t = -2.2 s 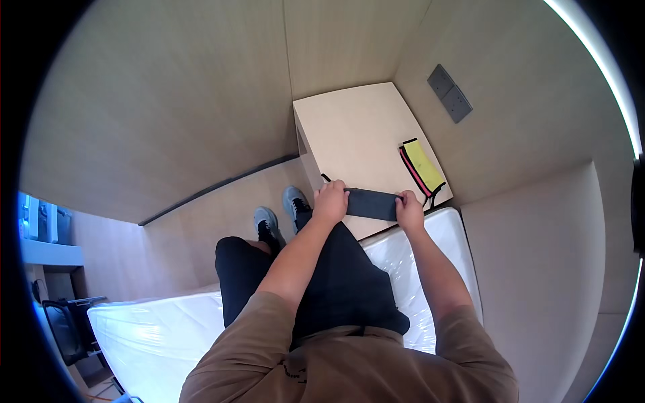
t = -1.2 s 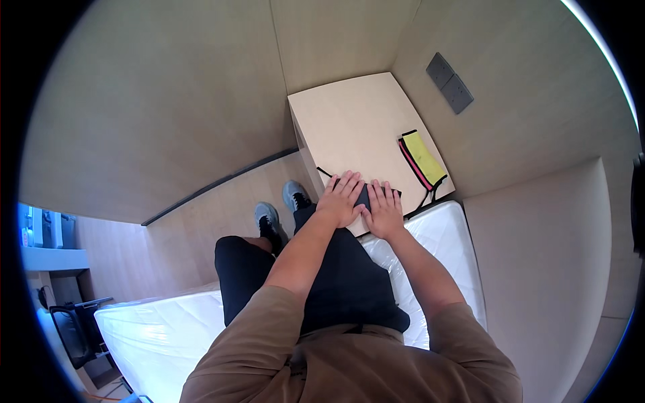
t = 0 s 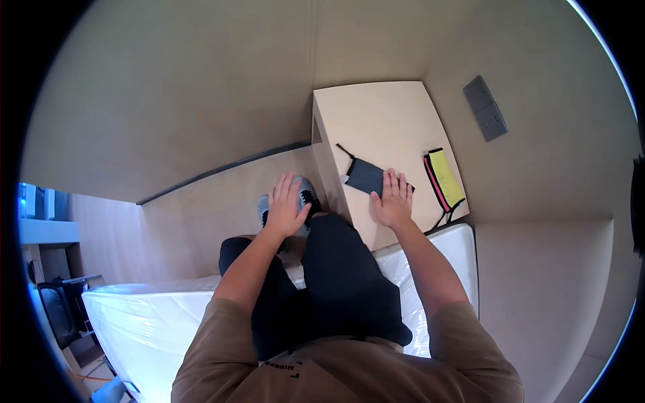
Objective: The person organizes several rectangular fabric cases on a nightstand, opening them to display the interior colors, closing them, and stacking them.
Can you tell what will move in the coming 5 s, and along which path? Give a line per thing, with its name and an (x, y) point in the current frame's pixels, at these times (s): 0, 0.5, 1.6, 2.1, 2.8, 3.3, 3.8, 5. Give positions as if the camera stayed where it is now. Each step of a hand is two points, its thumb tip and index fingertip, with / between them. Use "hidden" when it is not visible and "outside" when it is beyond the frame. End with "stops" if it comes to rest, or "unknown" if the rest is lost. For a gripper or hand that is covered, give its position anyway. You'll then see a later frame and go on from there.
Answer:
dark gray cloth with black trim: (371, 178) (373, 165) (366, 123) stops
yellow and gray cloth: (445, 178) (445, 178) (443, 173) (448, 186) (397, 287) (399, 312) (401, 296) (395, 187)
left hand: (309, 204)/(297, 177) (315, 199)/(312, 194) (289, 218)/(288, 215) (339, 239)/(340, 232) (388, 286)/(394, 256) (391, 313)/(403, 279) (338, 259)/(349, 247) (361, 239)/(364, 230)
right hand: (373, 194)/(388, 171) (368, 181)/(385, 157) (448, 195)/(449, 194) (480, 162)/(469, 158) (401, 290)/(411, 280) (397, 311)/(403, 301) (492, 249)/(482, 250) (405, 236)/(392, 220)

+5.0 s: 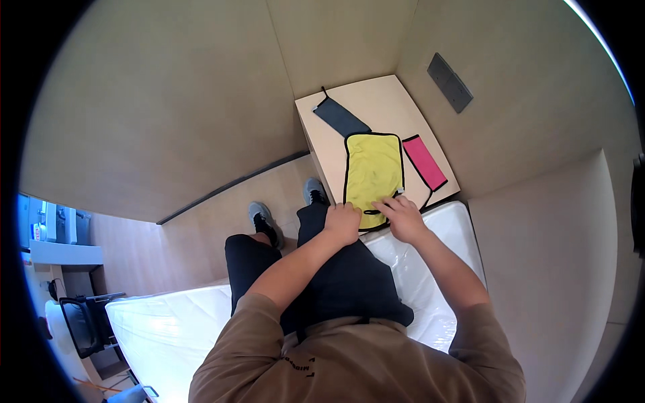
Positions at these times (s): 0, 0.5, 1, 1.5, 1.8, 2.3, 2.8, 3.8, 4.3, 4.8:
yellow and gray cloth: (373, 171) (375, 183) (375, 193) (375, 186) (375, 186) (374, 179) (375, 183) (375, 185) (377, 188) (379, 189)
left hand: (351, 227)/(354, 218) (352, 225)/(352, 219) (346, 226)/(347, 220) (350, 161)/(348, 163) (349, 161)/(346, 162) (372, 206)/(365, 177) (373, 209)/(358, 175) (351, 210)/(351, 207) (350, 210)/(351, 206) (356, 212)/(357, 207)
right hand: (393, 219)/(377, 204) (407, 229)/(408, 219) (408, 231)/(408, 226) (402, 168)/(404, 167) (401, 166)/(408, 170) (373, 199)/(378, 176) (381, 211)/(389, 182) (403, 213)/(400, 207) (405, 219)/(401, 211) (407, 219)/(403, 215)

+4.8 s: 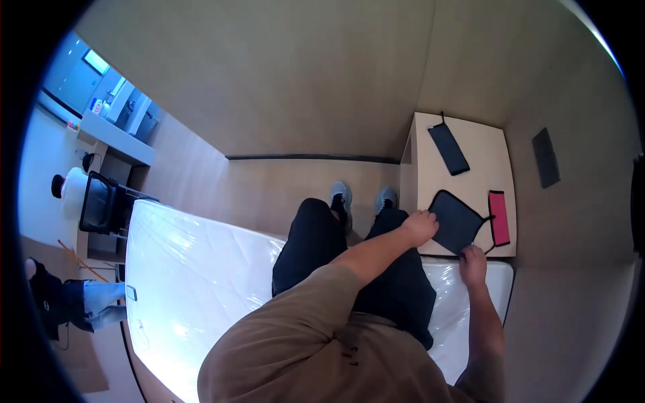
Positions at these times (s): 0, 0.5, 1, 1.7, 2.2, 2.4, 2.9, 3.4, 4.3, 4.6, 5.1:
yellow and gray cloth: (455, 222) (459, 223) (455, 224) (458, 217) (464, 218) (464, 219) (456, 214) (461, 217) (452, 241) (456, 243) (459, 209)
left hand: (427, 231)/(429, 227) (431, 231)/(430, 228) (420, 228)/(425, 225) (441, 193)/(438, 193) (454, 226)/(460, 205) (452, 234)/(459, 209) (447, 233)/(451, 201) (446, 240)/(452, 209) (439, 204)/(456, 212) (437, 216)/(444, 212) (430, 197)/(440, 191)
right hand: (464, 258)/(463, 253) (467, 260)/(467, 253) (467, 258)/(469, 250) (478, 225)/(480, 227) (478, 224)/(480, 227) (480, 224)/(485, 225) (456, 229)/(469, 213) (476, 222)/(476, 226) (464, 262)/(461, 254) (475, 254)/(473, 254) (483, 211)/(474, 209)

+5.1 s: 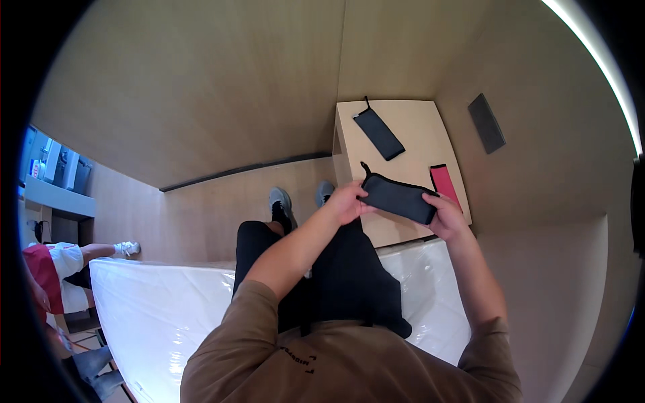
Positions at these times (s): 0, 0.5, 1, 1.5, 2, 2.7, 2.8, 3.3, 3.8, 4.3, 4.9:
yellow and gray cloth: (399, 198) (376, 133) (373, 121) (368, 95) (378, 136) stops
pink and gray cloth: (444, 185) (444, 185) (444, 185) (439, 181) (434, 177) (380, 192) (380, 192) (399, 204) (388, 216) (412, 225) (437, 154)
left hand: (366, 191)/(375, 182) (314, 171)/(312, 169) (274, 221)/(269, 217) (276, 218)/(272, 219) (278, 219)/(273, 221) (276, 219)/(271, 220) (275, 219)/(270, 219) (333, 199)/(331, 199) (380, 211)/(384, 192) (389, 245)/(401, 207) (365, 133)/(378, 121)
right hand: (426, 194)/(416, 193) (394, 155)/(395, 156) (394, 127)/(392, 129) (397, 107)/(392, 108) (425, 177)/(436, 172) (384, 210)/(385, 198) (386, 206)/(387, 196) (404, 178)/(399, 179) (427, 212)/(432, 209) (398, 248)/(407, 236) (495, 160)/(494, 157)

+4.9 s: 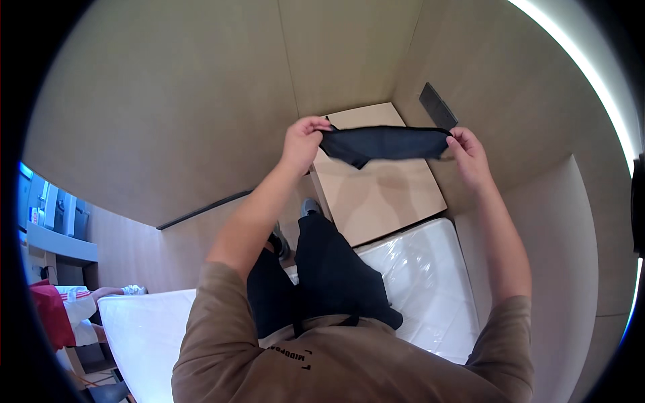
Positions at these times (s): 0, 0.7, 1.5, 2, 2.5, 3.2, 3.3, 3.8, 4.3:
pink and gray cloth: (383, 144) (377, 210) (379, 223) (392, 183) (372, 204) (365, 203) stops
left hand: (322, 141)/(330, 128) (347, 230)/(339, 221) (346, 238)/(349, 233) (355, 173)/(364, 156) (343, 230)/(350, 222) (345, 196)/(340, 196) (349, 202)/(339, 198) (344, 212)/(345, 204) (349, 218)/(336, 206)
right hand: (447, 138)/(447, 136) (382, 260)/(375, 247) (397, 258)/(401, 246) (422, 177)/(425, 170) (407, 241)/(406, 234) (393, 196)/(395, 196) (394, 195)/(398, 195) (391, 190)/(395, 190) (374, 236)/(381, 216)

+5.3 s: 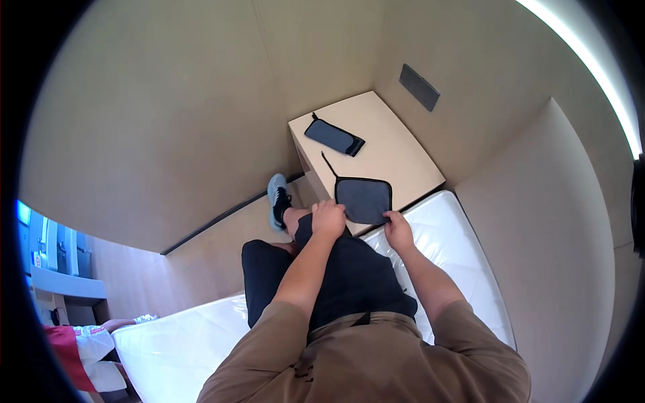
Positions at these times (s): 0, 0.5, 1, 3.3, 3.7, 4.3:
pink and gray cloth: (363, 199) (364, 198) (361, 200) (374, 233) (374, 233) (362, 198)
left hand: (341, 214)/(344, 209) (347, 208)/(348, 202) (341, 194)/(338, 194) unknown
right hand: (389, 222)/(385, 214) (393, 210)/(392, 204) (387, 198)/(390, 194) (490, 336)/(471, 316) (546, 269)/(558, 247) (382, 198)/(393, 189)

